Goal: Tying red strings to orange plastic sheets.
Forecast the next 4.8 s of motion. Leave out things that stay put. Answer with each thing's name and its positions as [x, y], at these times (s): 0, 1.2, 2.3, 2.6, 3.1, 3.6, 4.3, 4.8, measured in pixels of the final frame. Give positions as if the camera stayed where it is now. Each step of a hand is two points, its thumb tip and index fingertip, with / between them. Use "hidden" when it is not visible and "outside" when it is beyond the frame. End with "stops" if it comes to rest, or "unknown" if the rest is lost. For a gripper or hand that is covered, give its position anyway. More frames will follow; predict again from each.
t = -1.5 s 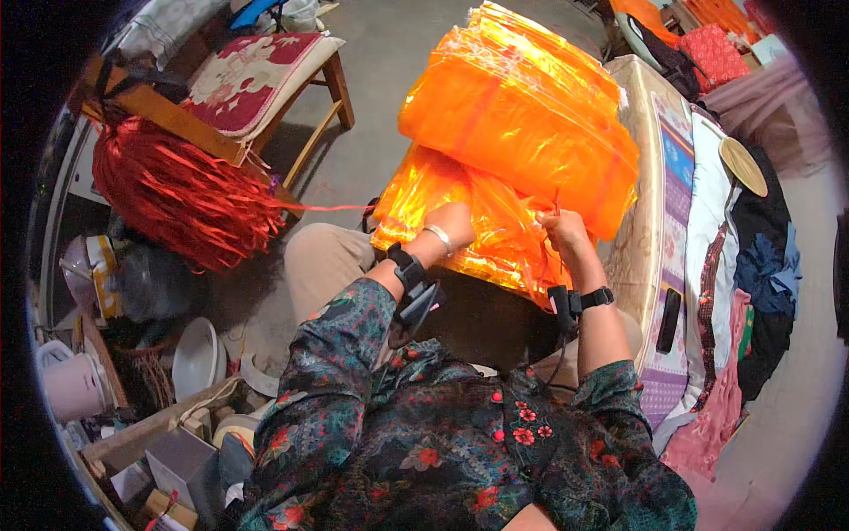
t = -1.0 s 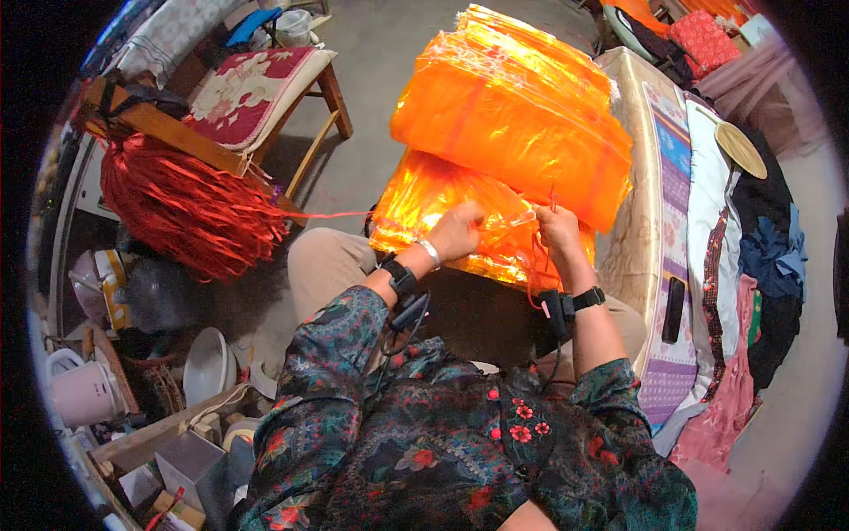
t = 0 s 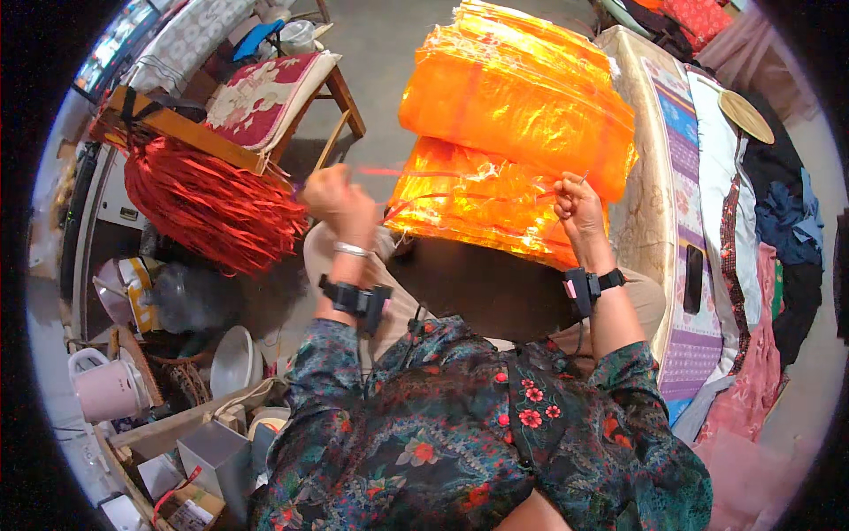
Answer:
orange plastic mesh sheet: [480, 202] [500, 205] stops
red string: [405, 174] [496, 237] hidden hidden [615, 279] stops
red string: hidden [346, 214] [353, 240] [434, 289] [450, 243] [390, 212] [505, 237] [515, 265]
long metal needle: hidden hidden hidden hidden [511, 299] [514, 305] [519, 284] [524, 258]
left hand: [351, 184]/[344, 169] [409, 222]/[408, 221] [449, 230]/[445, 239] [472, 234]/[495, 248] [330, 144]/[345, 152] [215, 79]/[229, 79] [510, 252]/[516, 259] [522, 251]/[528, 256]
right hand: [566, 181]/[566, 173] [599, 265]/[596, 259] [494, 240]/[482, 239] [488, 270]/[481, 272] [522, 301]/[519, 307] [517, 310]/[517, 314] [520, 263]/[508, 264] [521, 273]/[511, 270]

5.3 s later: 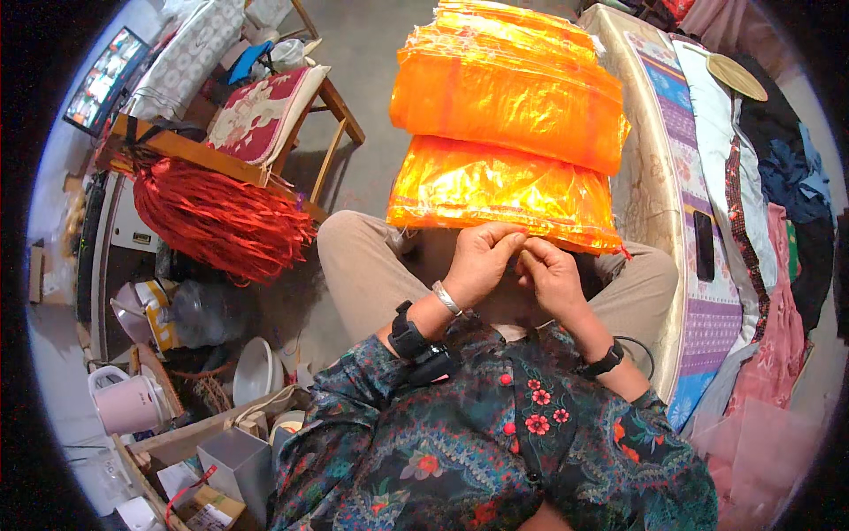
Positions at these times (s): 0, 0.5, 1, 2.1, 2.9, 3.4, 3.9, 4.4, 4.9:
orange plastic mesh sheet: [507, 106] [507, 106] [513, 114] [515, 187] [490, 195] [494, 184] [503, 194] [507, 194] [514, 193]
red string: [520, 247] [499, 236] [558, 272] hidden hidden hidden [581, 268] [595, 271] hidden
long metal needle: [533, 227] [541, 220] [577, 217] [556, 182] [578, 91] [558, 183] [604, 226] [605, 212] [582, 221]
left hand: [520, 233]/[527, 232] [494, 228]/[497, 231] [516, 100]/[519, 91] [507, 237]/[519, 211] [517, 269]/[523, 245] [488, 231]/[489, 219] [420, 227]/[422, 224] [577, 223]/[568, 224] [563, 208]/[570, 208]
right hand: [524, 253]/[515, 249] [520, 228]/[508, 234] [574, 226]/[562, 227] [572, 212]/[579, 199] [585, 106]/[591, 100] [572, 220]/[573, 189] [607, 244]/[613, 239] [601, 235]/[609, 237] [601, 239]/[594, 230]

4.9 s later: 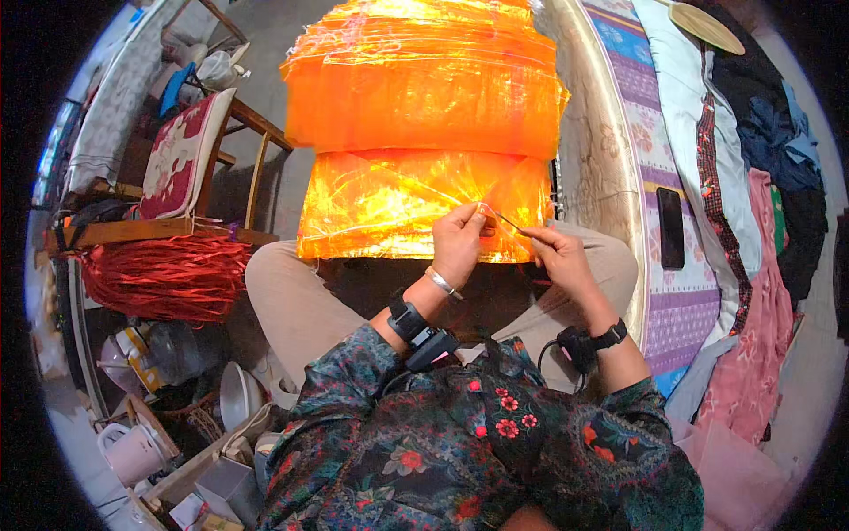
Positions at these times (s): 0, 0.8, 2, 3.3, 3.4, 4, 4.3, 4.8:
orange plastic mesh sheet: [422, 203] [404, 200] [381, 197] [365, 191] [359, 191] [381, 195] [367, 191] [401, 185]
long metal needle: [508, 222] [483, 224] [404, 202] [382, 178] [379, 174] [396, 195] [396, 193] [396, 187]
left hand: [481, 212]/[491, 211] [450, 239]/[447, 238] [364, 218]/[361, 216] [412, 193]/[409, 184] [408, 189]/[403, 180] [385, 215]/[390, 198] [404, 193]/[404, 185] [407, 203]/[403, 192]
right hand: [534, 241]/[524, 231] [521, 221]/[495, 207] [451, 193]/[420, 190] [423, 179]/[394, 172] [422, 173]/[395, 168] [429, 177]/[413, 181] [425, 179]/[400, 176] [425, 154]/[421, 157]

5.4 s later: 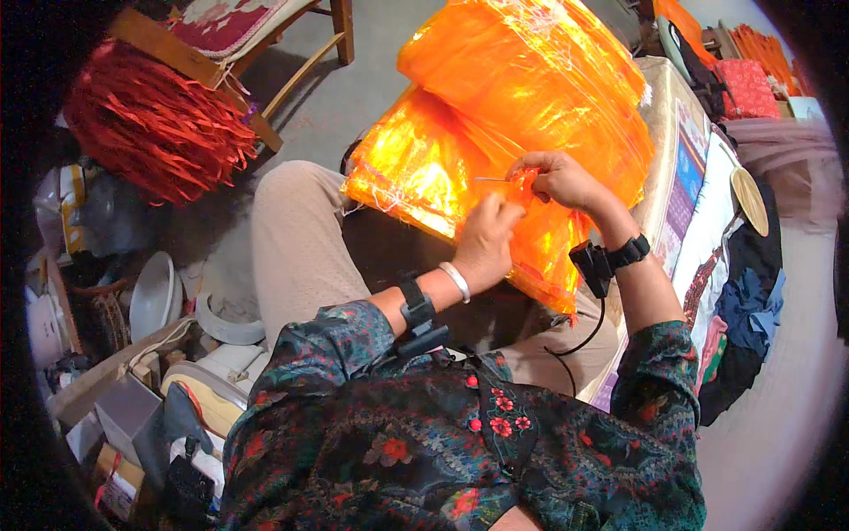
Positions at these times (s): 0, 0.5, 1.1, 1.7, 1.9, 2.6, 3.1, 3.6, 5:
orange plastic mesh sheet: [484, 186] [503, 179] [489, 181] [517, 183] [516, 182] [506, 184] [497, 193] [491, 202] [489, 196]
red string: hidden hidden hidden hidden hidden hidden hidden [542, 221] [565, 271]
long metal needle: [491, 179] hidden hidden [487, 204] [486, 210] [482, 232] [480, 247] [507, 281] [544, 252]
left hand: [508, 229]/[517, 215] [488, 195]/[489, 198] [511, 190]/[513, 189] [504, 207]/[508, 206] [503, 209]/[509, 202] [522, 237]/[526, 217] [489, 191]/[484, 187] [494, 167]/[499, 163] [533, 258]/[516, 275]
right hand: [535, 188]/[512, 179] [548, 169]/[543, 166] [541, 152]/[534, 129] [498, 213]/[485, 207] [503, 195]/[490, 192] [514, 181]/[499, 183] [499, 206]/[489, 209] [504, 311]/[505, 319] [605, 325]/[595, 324]

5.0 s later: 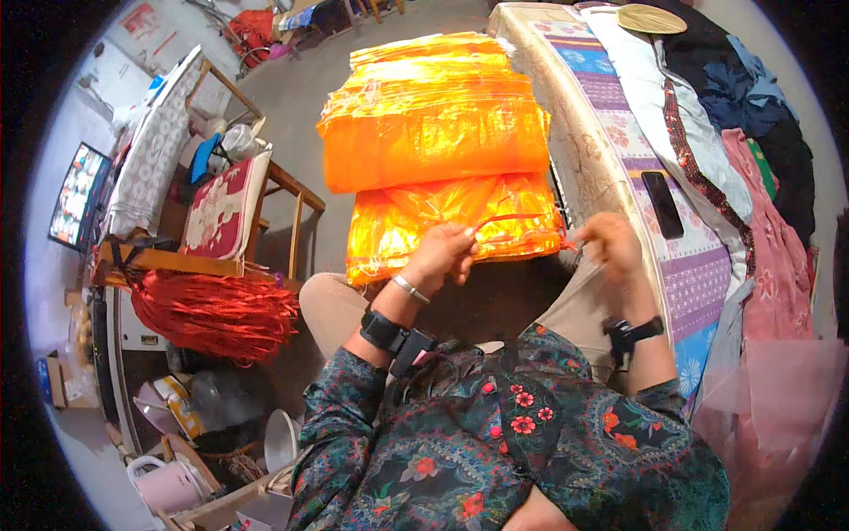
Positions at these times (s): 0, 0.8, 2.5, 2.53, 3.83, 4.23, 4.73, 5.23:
red string: [511, 219] [460, 295] [506, 308] [509, 308] [482, 315] [477, 301] [490, 311] [497, 296]
long metal needle: [478, 220] [440, 211] hidden hidden hidden [468, 251] [484, 245] [505, 230]
left hand: [474, 230]/[473, 250] [432, 217]/[446, 231] [465, 263]/[475, 270] [469, 257]/[483, 270] [450, 273]/[446, 259] [446, 270]/[444, 273] [462, 277]/[452, 275] [459, 261]/[454, 279]
right hand: [595, 229]/[587, 236] [465, 298]/[465, 312] [466, 236]/[467, 230] [470, 240]/[471, 238] [442, 261]/[440, 272] [453, 273]/[457, 279] [468, 264]/[467, 270] [475, 256]/[484, 247]

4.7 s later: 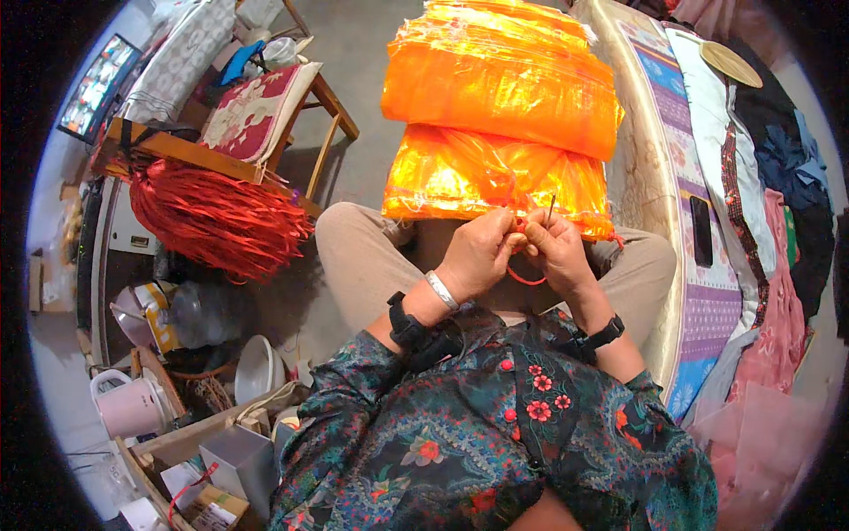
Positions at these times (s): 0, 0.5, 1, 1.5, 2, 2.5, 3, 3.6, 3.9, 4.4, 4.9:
orange plastic mesh sheet: [499, 175] [499, 175] [491, 177] [486, 169] [494, 174] [483, 177] [478, 179] [484, 176] [486, 183] [493, 188] [428, 225]
red string: [524, 277] [535, 266] [546, 237] [542, 206] [557, 196] [362, 155] [385, 164] [385, 154] [479, 182] [614, 241] [614, 241]
long metal needle: [550, 208] [575, 200] [576, 165] [575, 146] [573, 131] [578, 141] hidden hidden hidden hidden hidden
left hand: [521, 234]/[510, 229] [521, 217]/[512, 234] [471, 175]/[478, 185] [488, 172]/[487, 182] [504, 166]/[495, 168] [283, 185]/[292, 187] [422, 179]/[412, 173] [437, 165]/[425, 157] [368, 171]/[368, 169] [407, 192]/[395, 169] [356, 133]/[360, 112]
right hand: [530, 223]/[526, 229] [539, 218]/[548, 211] [575, 179]/[582, 176] [520, 157]/[526, 159] [560, 145]/[565, 154] [575, 141]/[566, 147] [547, 158]/[543, 151] [514, 168]/[522, 159] [613, 196]/[616, 196] [636, 205]/[637, 196] [624, 237]/[617, 228]

